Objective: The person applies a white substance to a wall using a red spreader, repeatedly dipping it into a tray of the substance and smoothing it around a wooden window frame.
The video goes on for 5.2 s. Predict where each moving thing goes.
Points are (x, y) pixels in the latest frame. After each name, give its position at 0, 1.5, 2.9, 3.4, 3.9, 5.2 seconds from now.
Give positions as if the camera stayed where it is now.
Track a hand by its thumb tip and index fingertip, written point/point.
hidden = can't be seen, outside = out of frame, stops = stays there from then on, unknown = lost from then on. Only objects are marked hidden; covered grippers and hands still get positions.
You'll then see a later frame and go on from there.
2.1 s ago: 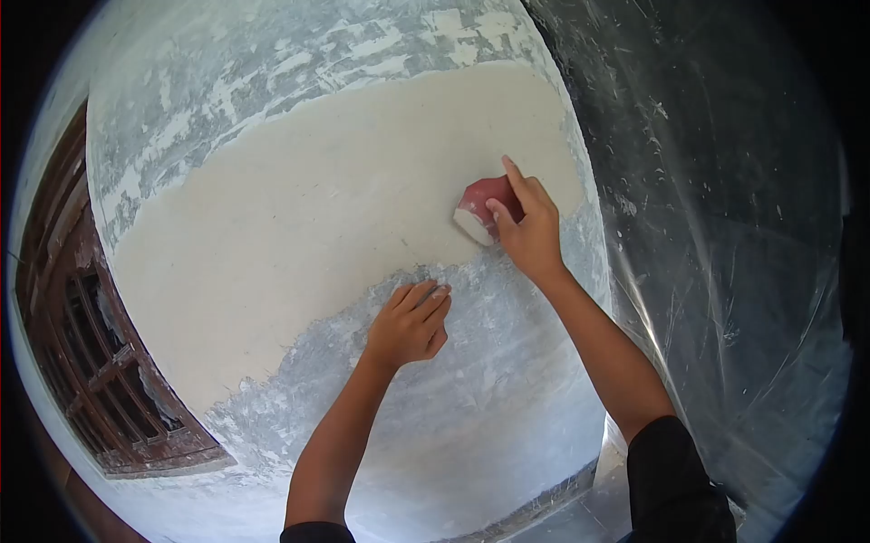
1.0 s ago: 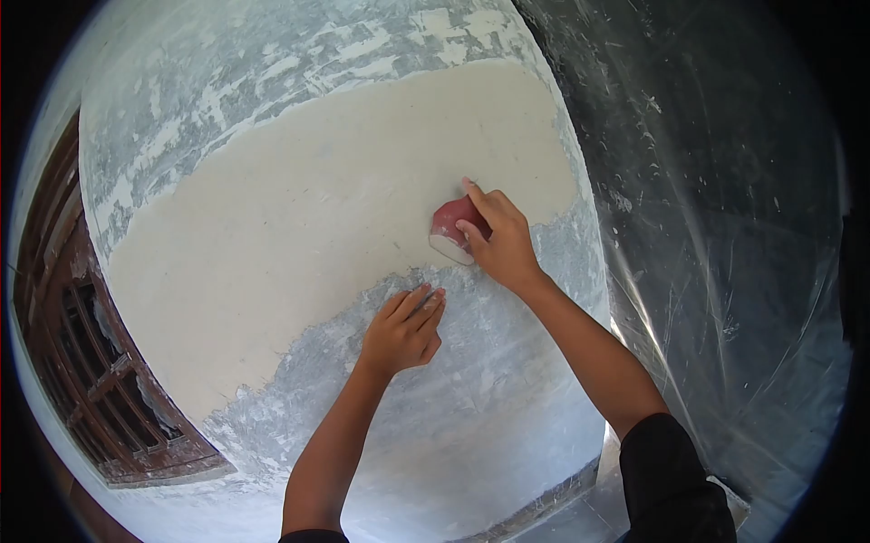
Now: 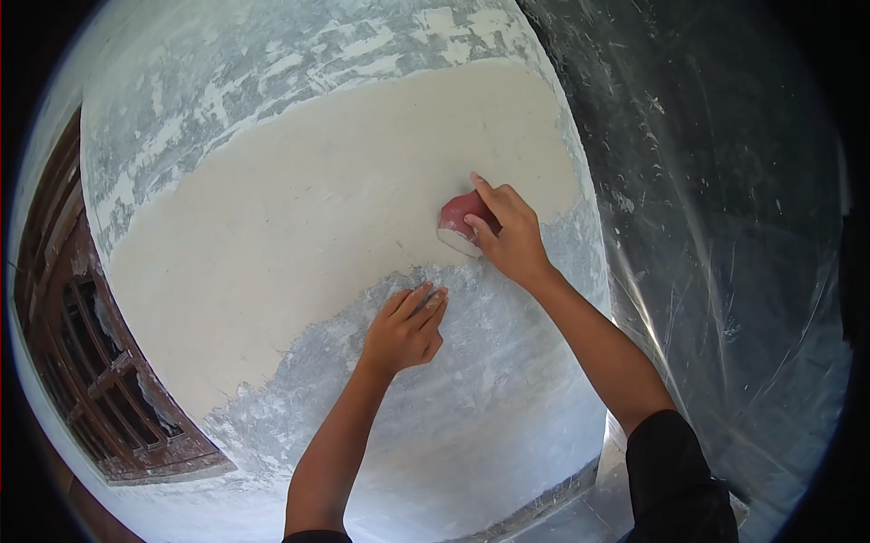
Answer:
red plastic spreader: (466, 221) (478, 209) (462, 238) (513, 242) (494, 257) (523, 243)
right hand: (483, 212)/(492, 168) (490, 207)/(502, 167) (485, 232)/(510, 198) (511, 240)/(534, 211) (503, 257)/(529, 225) (521, 239)/(546, 216)

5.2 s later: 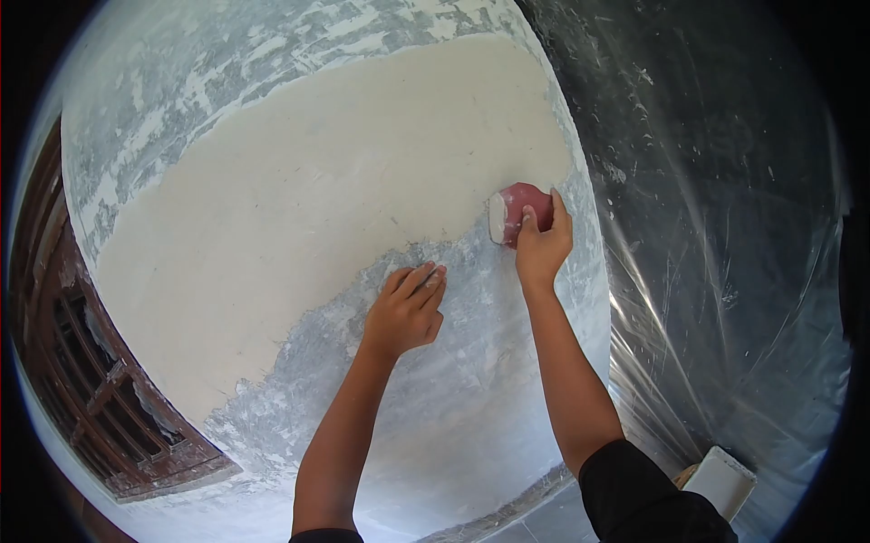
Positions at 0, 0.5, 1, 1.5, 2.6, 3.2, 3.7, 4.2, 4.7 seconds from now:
red plastic spreader: (519, 214) (517, 221) (473, 209) (470, 207) (482, 208) (539, 218) (491, 220) (491, 207) (533, 219)
right hand: (517, 210)/(541, 186) (516, 218)/(538, 193) (492, 204)/(513, 176) (490, 201)/(510, 178) (498, 205)/(519, 192) (538, 212)/(554, 206) (504, 217)/(523, 203) (496, 202)/(514, 188) (536, 213)/(553, 204)

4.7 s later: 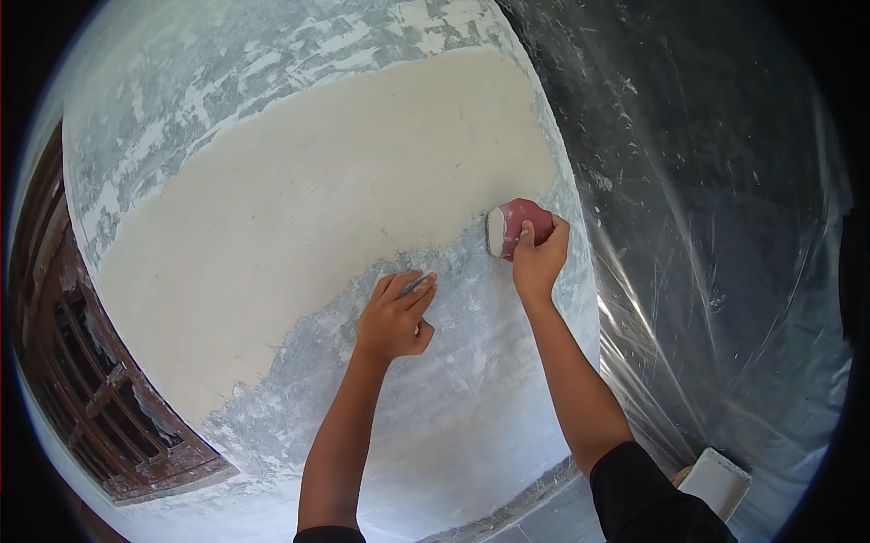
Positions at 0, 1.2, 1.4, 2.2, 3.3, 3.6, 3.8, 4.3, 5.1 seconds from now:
red plastic spreader: (518, 228) (664, 363) (694, 402) (714, 514) (680, 531) (676, 531) (675, 531) (670, 537) (673, 538)
left hand: (415, 319)/(433, 289) (621, 405)/(626, 396) (651, 435)/(657, 426) (676, 529)/(680, 524) (648, 536)/(646, 542) unknown
right hand: (521, 223)/(538, 213) (679, 356)/(684, 349) (708, 397)/(714, 391) (725, 514)/(730, 505) (685, 534)/(685, 527) stops

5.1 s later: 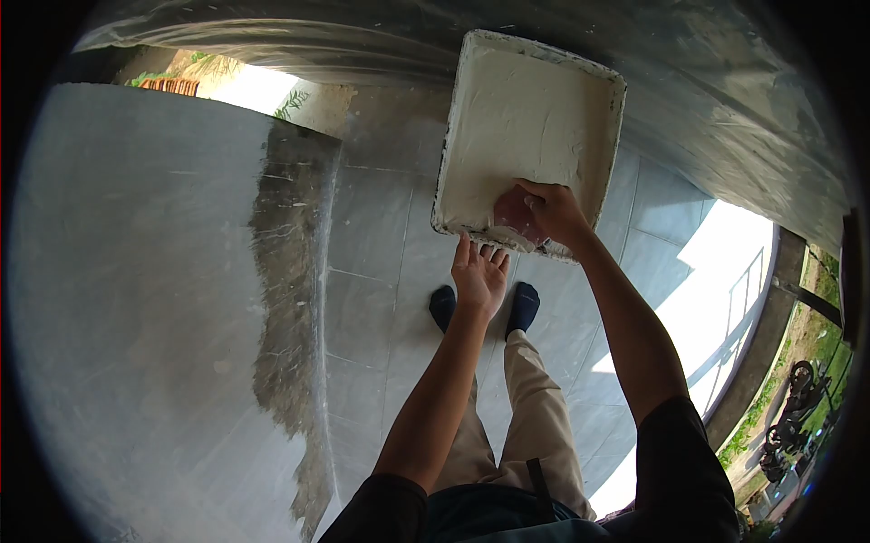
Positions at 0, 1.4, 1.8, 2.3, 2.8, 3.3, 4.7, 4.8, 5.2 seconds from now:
red plastic spreader: (518, 214) (510, 126) (303, 29) hidden hidden hidden hidden hidden hidden
left hand: (460, 231)/(483, 222) (404, 182)/(373, 158) (170, 193)/(166, 150) unknown
right hand: (528, 199)/(516, 180) (540, 114)/(521, 90) outside unknown

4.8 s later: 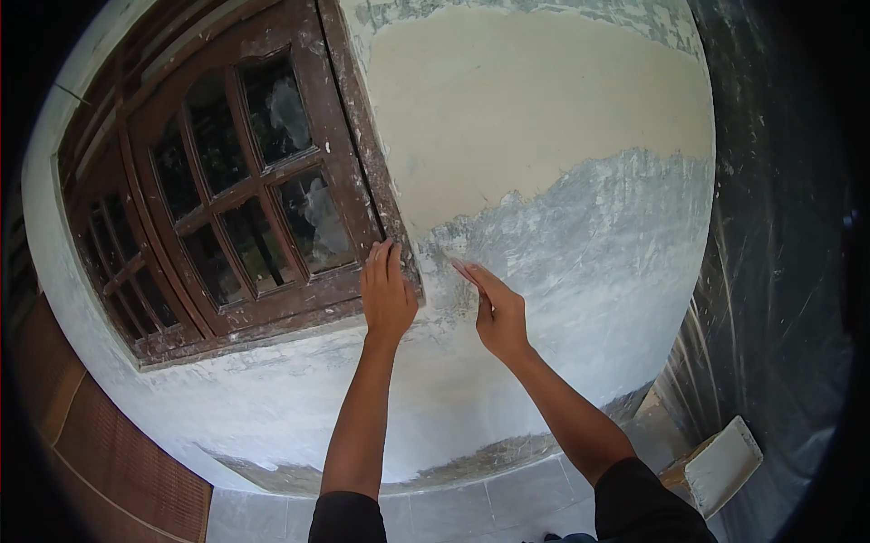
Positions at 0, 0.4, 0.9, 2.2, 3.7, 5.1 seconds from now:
red plastic spreader: (465, 271) (440, 267) (443, 274) (406, 224) (468, 207) (474, 217)
right hand: (483, 293)/(471, 266) (452, 295)/(435, 269) (441, 300)/(432, 280) (416, 213)/(396, 194) (471, 207)/(487, 179) (473, 221)/(482, 195)

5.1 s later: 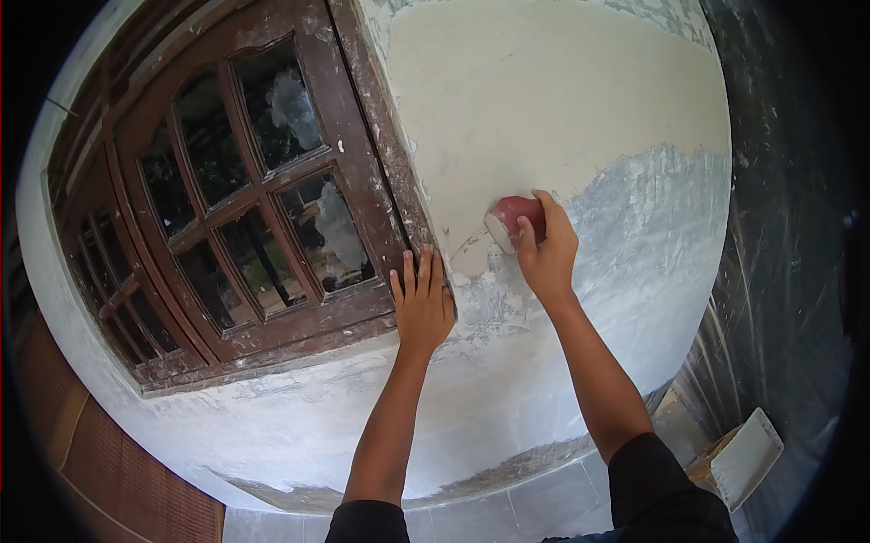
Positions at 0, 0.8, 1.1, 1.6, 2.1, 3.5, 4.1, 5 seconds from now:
red plastic spreader: (515, 223) (466, 261) (465, 260) (516, 194) (475, 268) (553, 230) (677, 284) (765, 382)
right hand: (514, 227)/(523, 197) (487, 254)/(482, 225) (481, 247)/(469, 225) (512, 212)/(510, 189) (499, 256)/(497, 228) (567, 225)/(582, 202) (688, 278)/(695, 264) (774, 382)/(779, 376)

